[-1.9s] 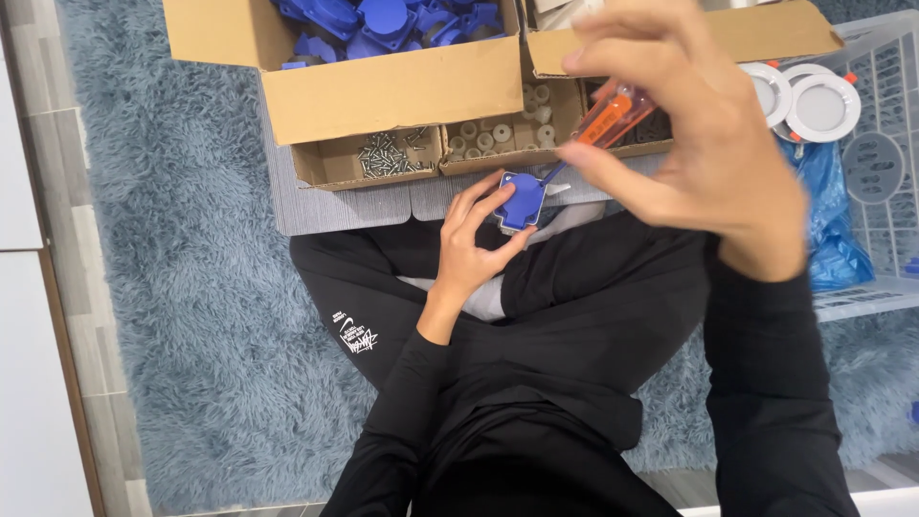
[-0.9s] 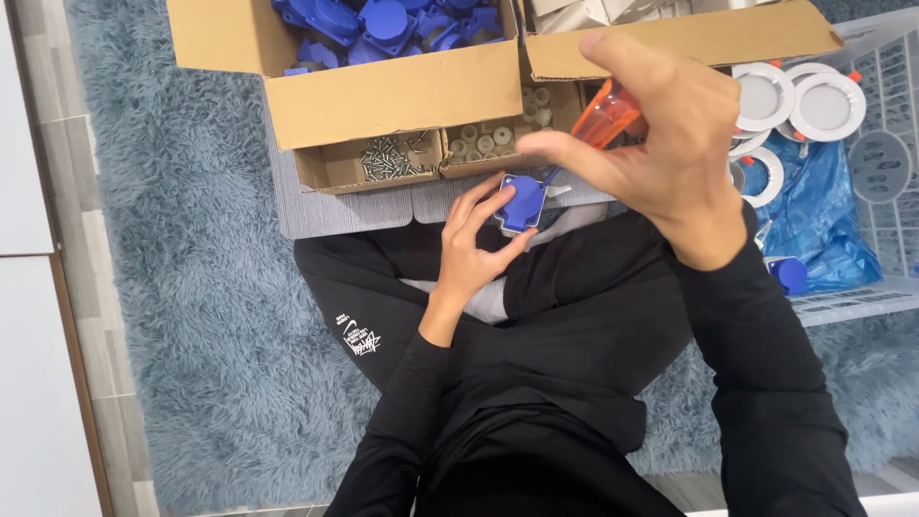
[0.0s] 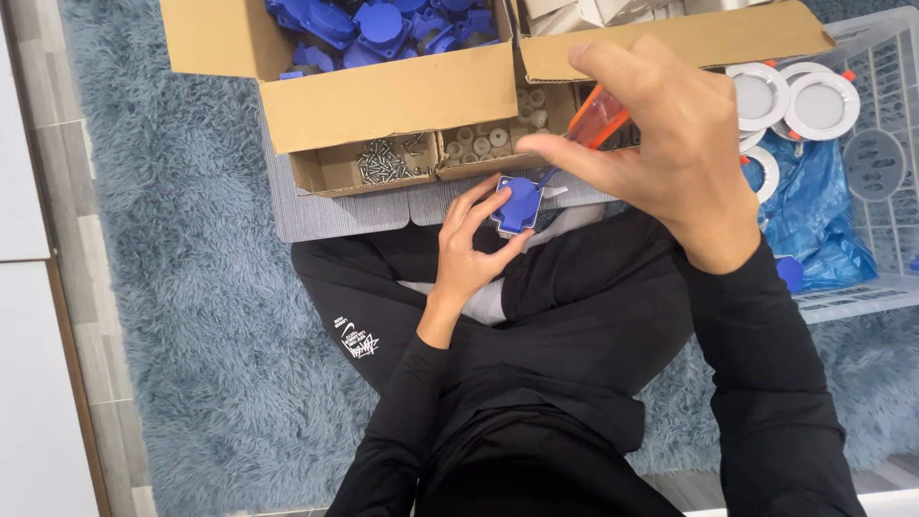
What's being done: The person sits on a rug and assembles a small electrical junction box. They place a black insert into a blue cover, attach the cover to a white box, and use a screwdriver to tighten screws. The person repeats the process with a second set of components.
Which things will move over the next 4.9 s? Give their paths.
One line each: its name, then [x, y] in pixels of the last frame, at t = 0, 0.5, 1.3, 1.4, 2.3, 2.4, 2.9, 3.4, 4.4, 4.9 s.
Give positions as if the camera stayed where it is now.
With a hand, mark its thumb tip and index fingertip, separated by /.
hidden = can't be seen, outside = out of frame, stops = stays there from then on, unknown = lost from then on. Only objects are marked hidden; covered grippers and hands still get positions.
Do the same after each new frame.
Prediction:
orange-handled screwdriver: [587, 128] [578, 125] [585, 144] [584, 145] [577, 128] [575, 136] [588, 128] [593, 126] [455, 143] [501, 147]
white junction box with blue cover: [518, 204] [519, 204] [518, 205] [520, 205] [518, 204] [518, 204] [518, 204] [518, 205] [496, 205] [500, 195]
left hand: [528, 234]/[508, 192] [528, 234]/[509, 191] [528, 234]/[509, 192] [528, 234]/[508, 191] [528, 233]/[508, 191] [528, 233]/[508, 191] [528, 233]/[508, 190] [527, 233]/[507, 191] [528, 223]/[483, 200] [521, 217]/[477, 207]
right hand: [527, 129]/[581, 54] [573, 152]/[576, 52] [613, 167]/[565, 74] [602, 169]/[567, 72] [574, 150]/[562, 51] [597, 159]/[559, 63] [553, 132]/[596, 77] [571, 129]/[604, 55] [452, 152]/[482, 120] [511, 152]/[554, 123]

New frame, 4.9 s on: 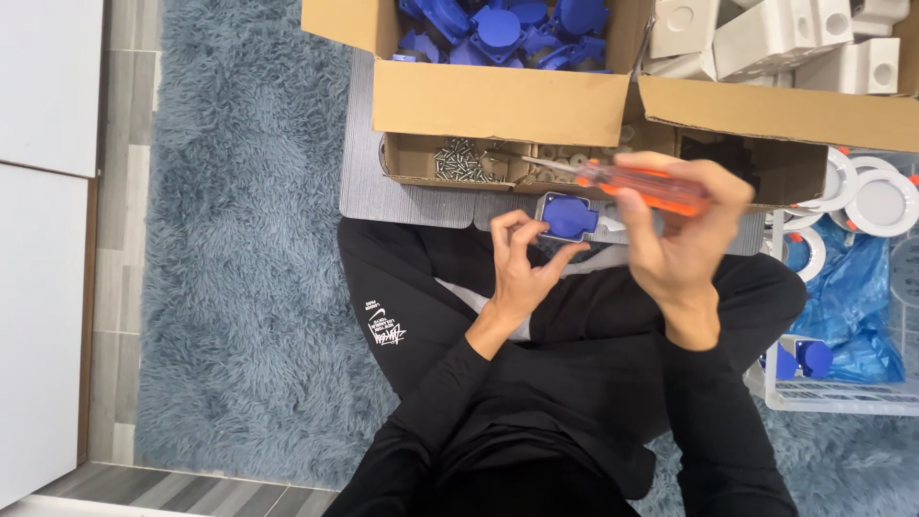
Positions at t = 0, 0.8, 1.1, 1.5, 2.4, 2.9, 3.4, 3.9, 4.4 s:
orange-handled screwdriver: [610, 177] [729, 255] [736, 258] [732, 259] [715, 215] [691, 207] [692, 215] [687, 216] [696, 210]
small silver screw: hidden [536, 235] [539, 239] [550, 250] [609, 235] stops
left hand: [584, 244]/[545, 225] [533, 244]/[531, 222] [537, 248]/[538, 232] [544, 261]/[548, 251] [572, 246]/[566, 210] stops
right hand: [617, 184]/[674, 165] [797, 259]/[863, 243] [797, 261]/[867, 241] [776, 260]/[862, 227] [712, 220]/[827, 162] [666, 210]/[764, 144] [625, 203]/[734, 148] [669, 232]/[722, 156] [642, 194]/[737, 142]

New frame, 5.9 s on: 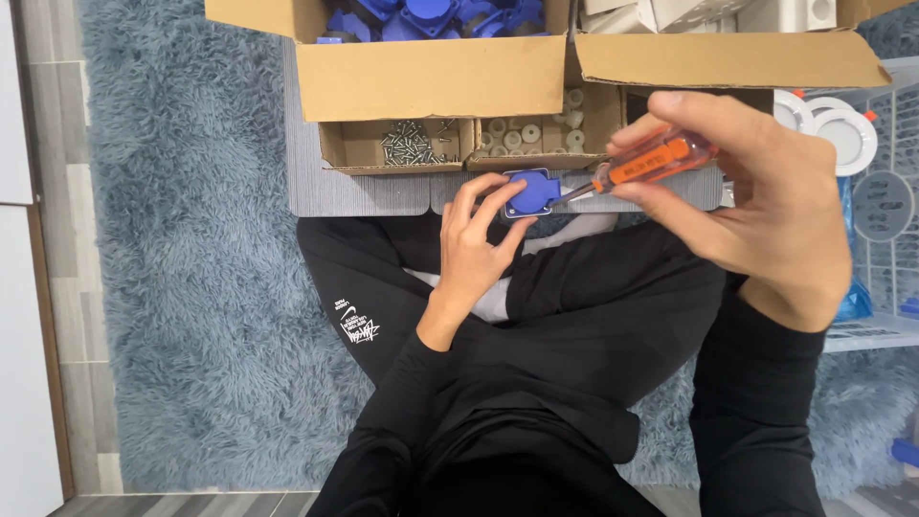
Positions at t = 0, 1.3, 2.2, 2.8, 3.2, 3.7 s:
orange-handled screwdriver: [629, 169] [627, 183] [610, 203] [618, 189] stops
right hand: [622, 198]/[659, 98] [587, 174]/[639, 125] [595, 219]/[617, 156] [611, 209]/[615, 133] [587, 198]/[622, 127] [565, 179]/[629, 116]

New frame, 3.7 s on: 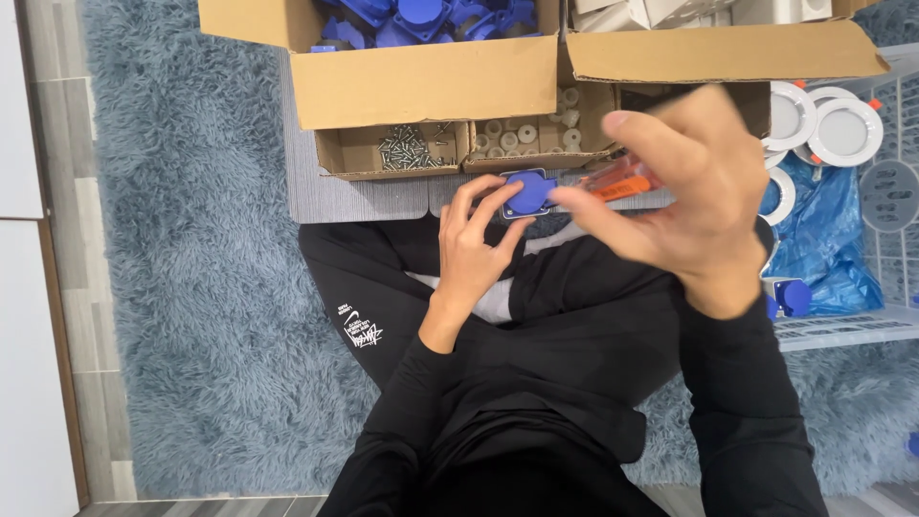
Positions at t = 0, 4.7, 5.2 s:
white junction box with blue cover: [527, 194] [524, 230] [524, 230]
small silver screw: [543, 208] [544, 243] [544, 243]
left hand: [530, 219]/[520, 185] [664, 441]/[706, 443] [662, 436]/[704, 466]

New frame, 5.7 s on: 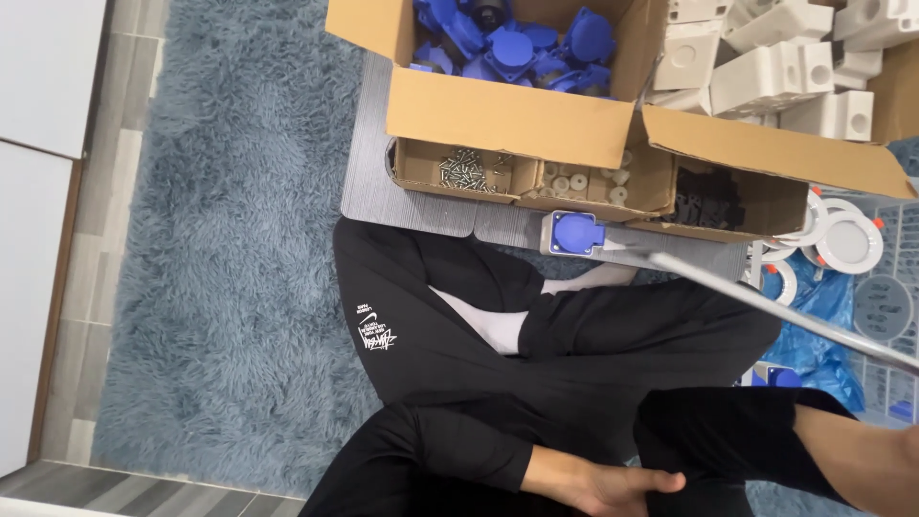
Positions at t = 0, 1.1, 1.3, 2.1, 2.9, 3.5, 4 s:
orange-handled screwdriver: hidden [567, 201] [593, 217] [661, 318] [675, 310] [671, 305] [697, 308]
small silver screw: hidden hidden hidden [496, 256] [487, 258] [504, 267] [536, 306]
left hand: [674, 473]/[688, 510] [666, 484]/[661, 516] [641, 473]/[644, 482] [496, 269]/[493, 241] [493, 268]/[491, 251] [509, 277]/[511, 261] [556, 320]/[560, 293]

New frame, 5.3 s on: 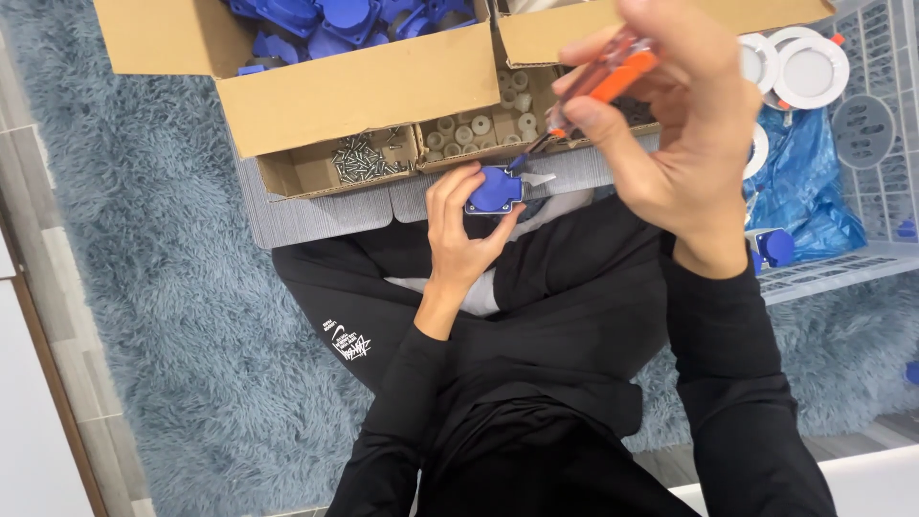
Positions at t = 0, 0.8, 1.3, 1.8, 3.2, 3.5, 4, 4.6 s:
orange-handled screwdriver: [586, 98] [534, 104] [536, 94] [552, 112] [554, 124] [540, 98] [549, 110] [553, 114]
right hand: [563, 104]/[634, 7] [473, 119]/[507, 12] [520, 128]/[517, 17] [467, 124]/[525, 32] [580, 149]/[521, 47] [526, 126]/[516, 23] [554, 143]/[518, 30] [498, 123]/[524, 29]

